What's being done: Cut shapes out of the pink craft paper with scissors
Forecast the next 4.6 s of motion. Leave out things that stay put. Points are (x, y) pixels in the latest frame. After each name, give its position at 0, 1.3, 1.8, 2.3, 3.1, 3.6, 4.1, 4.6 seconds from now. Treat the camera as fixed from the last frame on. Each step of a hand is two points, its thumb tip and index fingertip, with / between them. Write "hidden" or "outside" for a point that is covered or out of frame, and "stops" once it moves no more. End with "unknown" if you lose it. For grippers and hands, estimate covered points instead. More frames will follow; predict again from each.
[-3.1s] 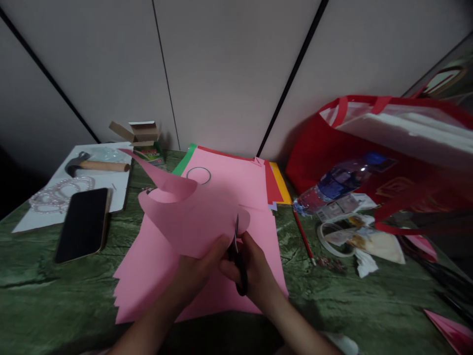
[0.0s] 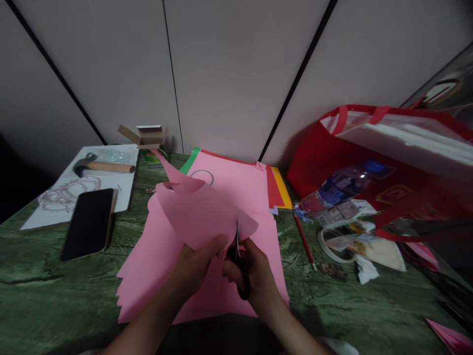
black-handled scissors: (238, 256) (237, 256) (237, 256) (235, 255) (220, 273) (235, 266) (227, 254) (227, 252)
pink paper sheet with traced circle and cutouts: (210, 218) (209, 216) (208, 216) (206, 215) (215, 217) (220, 201) (219, 207) (219, 210)
left hand: (227, 237)/(219, 253) (224, 237)/(215, 251) (223, 237)/(214, 250) (221, 230)/(221, 229) (213, 221)/(211, 221) (202, 213)/(196, 227) (211, 217)/(209, 225) (211, 223)/(203, 235)
right hand: (215, 263)/(227, 250) (215, 263)/(228, 253) (215, 262)/(228, 254) (215, 258)/(226, 252) (200, 280)/(211, 272) (219, 272)/(219, 263) (222, 251)/(214, 243) (222, 249)/(214, 240)

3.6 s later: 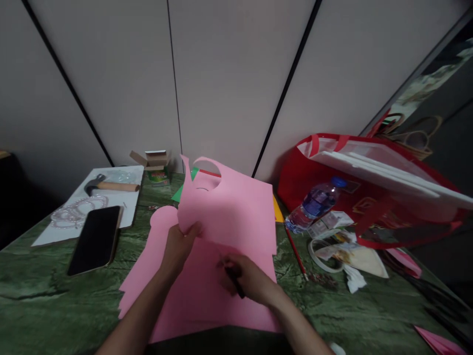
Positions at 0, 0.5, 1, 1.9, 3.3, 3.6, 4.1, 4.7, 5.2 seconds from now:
black-handled scissors: (231, 274) (224, 262) (225, 260) (242, 250) (250, 253) (237, 254) (237, 254) (232, 256) (231, 266)
pink paper sheet with traced circle and cutouts: (218, 214) (217, 220) (217, 223) (212, 217) (220, 222) (212, 217) (209, 218) (210, 221) (210, 223)
left hand: (202, 226)/(197, 238) (210, 229)/(208, 237) (210, 235)/(203, 246) (222, 243)/(223, 237) (226, 238)/(226, 248) (216, 230)/(216, 229) (212, 234)/(205, 249) (211, 231)/(212, 227) (212, 231)/(208, 224)
right hand: (217, 280)/(217, 272) (220, 258)/(213, 253) (220, 256)/(213, 251) (234, 242)/(236, 241) (239, 246)/(248, 239) (221, 257)/(229, 248) (229, 253)/(227, 246) (226, 255)/(220, 242) (227, 265)/(213, 261)

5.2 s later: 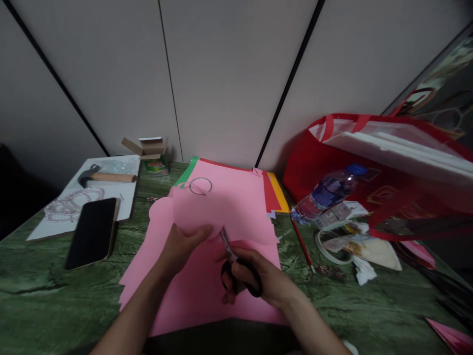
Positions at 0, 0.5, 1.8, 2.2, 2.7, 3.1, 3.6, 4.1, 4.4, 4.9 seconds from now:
black-handled scissors: (234, 263) (257, 265) (239, 252) (239, 249) (241, 249) stops
pink paper sheet with traced circle and cutouts: (211, 216) (210, 216) (212, 219) (214, 222) (218, 225) stops
left hand: (212, 225)/(208, 217) (213, 228)/(209, 236) (213, 233)/(213, 219) (214, 238)/(218, 231) (217, 238)/(220, 227) (219, 238)/(220, 228) (220, 238)/(220, 228) (218, 239)/(220, 229) (218, 239)/(220, 230) (217, 239)/(219, 234)
right hand: (230, 263)/(214, 257) (265, 268)/(229, 236) (235, 254)/(223, 237) (230, 254)/(229, 250) (229, 255)/(233, 254) (229, 252)/(235, 253) (228, 251)/(234, 254) (228, 251)/(232, 253) (229, 251)/(232, 253) (230, 252)/(235, 256)

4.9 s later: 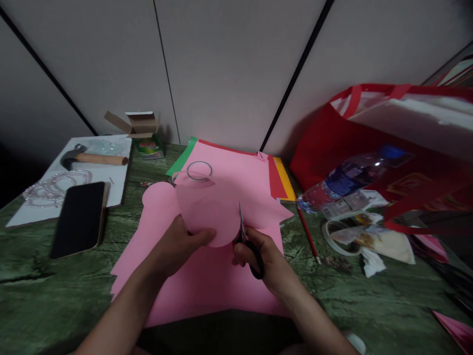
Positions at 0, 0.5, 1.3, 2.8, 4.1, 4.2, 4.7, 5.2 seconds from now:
left hand: (215, 231)/(218, 225) (213, 230)/(217, 222) (214, 225)/(216, 216) (214, 221)/(214, 210) (215, 216)/(212, 206) stops

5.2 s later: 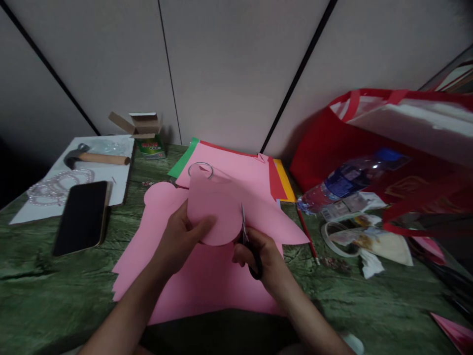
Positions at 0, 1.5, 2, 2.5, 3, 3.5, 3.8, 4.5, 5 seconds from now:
left hand: (215, 216)/(213, 205) (214, 214)/(209, 198) (216, 216)/(211, 200) (216, 217)/(210, 200) (216, 217)/(210, 199) (214, 216)/(209, 199) (213, 215)/(207, 196) (210, 213)/(202, 190) (208, 209)/(200, 190)

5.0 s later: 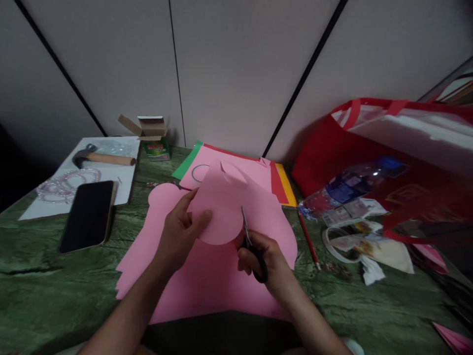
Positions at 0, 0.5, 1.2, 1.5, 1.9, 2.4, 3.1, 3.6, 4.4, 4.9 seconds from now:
pink paper sheet with traced circle and cutouts: (222, 213) (221, 215) (224, 221) (223, 221) (223, 222) (222, 221) (221, 220) (219, 219) (222, 225) (222, 226)
left hand: (213, 210)/(205, 192) (221, 215)/(214, 209) (224, 220)/(219, 210) (224, 220)/(219, 209) (224, 221)/(218, 208) (223, 220)/(217, 207) (221, 219)/(216, 204) (217, 216)/(211, 200) (223, 222)/(218, 217) (223, 221)/(219, 214)

